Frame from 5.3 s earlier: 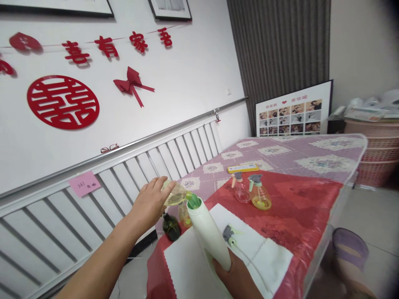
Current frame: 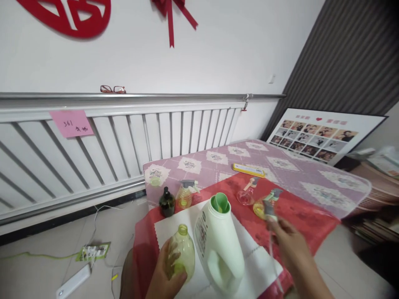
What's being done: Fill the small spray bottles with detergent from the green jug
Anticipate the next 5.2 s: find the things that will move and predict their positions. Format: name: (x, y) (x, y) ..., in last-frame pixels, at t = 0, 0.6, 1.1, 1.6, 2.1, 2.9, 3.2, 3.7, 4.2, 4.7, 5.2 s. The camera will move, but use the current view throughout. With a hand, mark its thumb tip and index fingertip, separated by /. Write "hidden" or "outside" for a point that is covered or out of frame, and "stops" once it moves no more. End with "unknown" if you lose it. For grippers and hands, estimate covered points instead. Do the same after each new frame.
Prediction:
round yellow-green bottle: (181, 254) (182, 262) (182, 268) (180, 266) (182, 267) (177, 263) (178, 266) (176, 266) (174, 263) (178, 267) (176, 267)
grey spray head with tube: hidden (261, 198) (213, 209) (187, 224) (193, 229) (195, 231) (187, 233) (185, 238) (187, 238) (184, 238) (177, 237)
left hand: (181, 269)/(171, 239) (184, 285)/(173, 243) (183, 292)/(174, 246) (180, 291)/(173, 244) (182, 295)/(175, 245) (173, 292)/(168, 244) (173, 296)/(170, 246) (178, 291)/(169, 245) (177, 280)/(164, 249) (185, 279)/(165, 249) (183, 278)/(164, 249)

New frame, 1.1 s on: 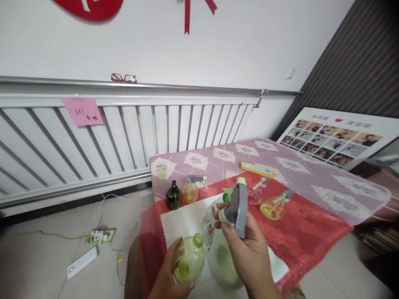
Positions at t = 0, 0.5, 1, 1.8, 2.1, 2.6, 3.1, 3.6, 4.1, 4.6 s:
round yellow-green bottle: (189, 260) (188, 258) (189, 259) (184, 255) (185, 258) (184, 258) (181, 255) (184, 259) (183, 259) (184, 263)
grey spray head with tube: (236, 208) (205, 221) (211, 226) (215, 228) (206, 230) (204, 234) (204, 234) (200, 234) (193, 232) (193, 236)
left hand: (190, 283)/(181, 239) (189, 282)/(180, 237) (190, 285)/(182, 238) (181, 281)/(176, 236) (180, 285)/(177, 238) (186, 281)/(177, 237) (184, 271)/(172, 240) (191, 270)/(173, 241) (190, 270)/(172, 241) (191, 266)/(171, 242)
right hand: (221, 221)/(223, 211) (200, 234)/(196, 223) (205, 237)/(200, 223) (205, 240)/(202, 228) (199, 243)/(194, 232) (196, 247)/(191, 236) (194, 248)/(194, 237) (187, 247)/(191, 235) (189, 245)/(185, 232) (184, 246)/(185, 234)

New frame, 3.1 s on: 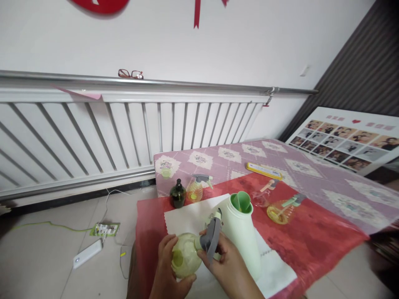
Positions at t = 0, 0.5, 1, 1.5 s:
grey spray head with tube: (211, 237) (207, 236) (199, 234) (198, 237)
left hand: (188, 271)/(176, 240) (195, 270)/(177, 240) (194, 270)/(176, 240) (196, 266)/(175, 241)
right hand: (200, 250)/(200, 238) (193, 248)/(197, 236) (194, 246)/(190, 233) (190, 247)/(191, 234)

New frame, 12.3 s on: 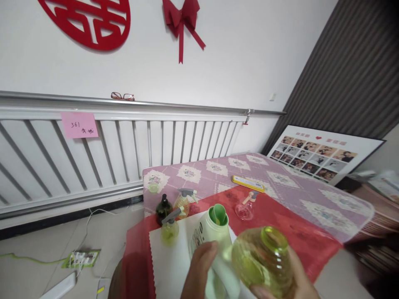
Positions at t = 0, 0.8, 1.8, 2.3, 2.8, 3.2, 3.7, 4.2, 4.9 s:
ribbed yellow conical bottle: (262, 260) (250, 213) (247, 209) stops
left hand: (219, 288)/(207, 246) (180, 266)/(183, 261) (179, 270)/(184, 264) stops
right hand: (253, 266)/(263, 228) (253, 221)/(248, 196) (256, 214)/(245, 195) (257, 211)/(244, 194) stops

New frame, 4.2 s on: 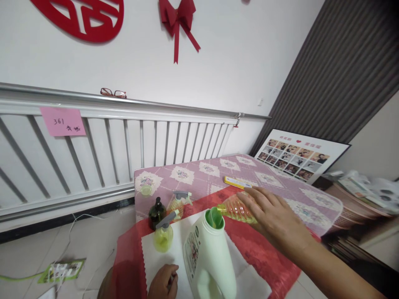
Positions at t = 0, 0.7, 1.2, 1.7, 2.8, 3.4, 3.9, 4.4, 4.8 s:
right hand: (250, 211)/(240, 196) (251, 209)/(239, 195) (250, 210)/(238, 195) (250, 210)/(239, 195) (255, 207)/(240, 194) (261, 208)/(241, 194) (263, 205)/(242, 193) (265, 206)/(243, 193) (262, 203)/(241, 192)

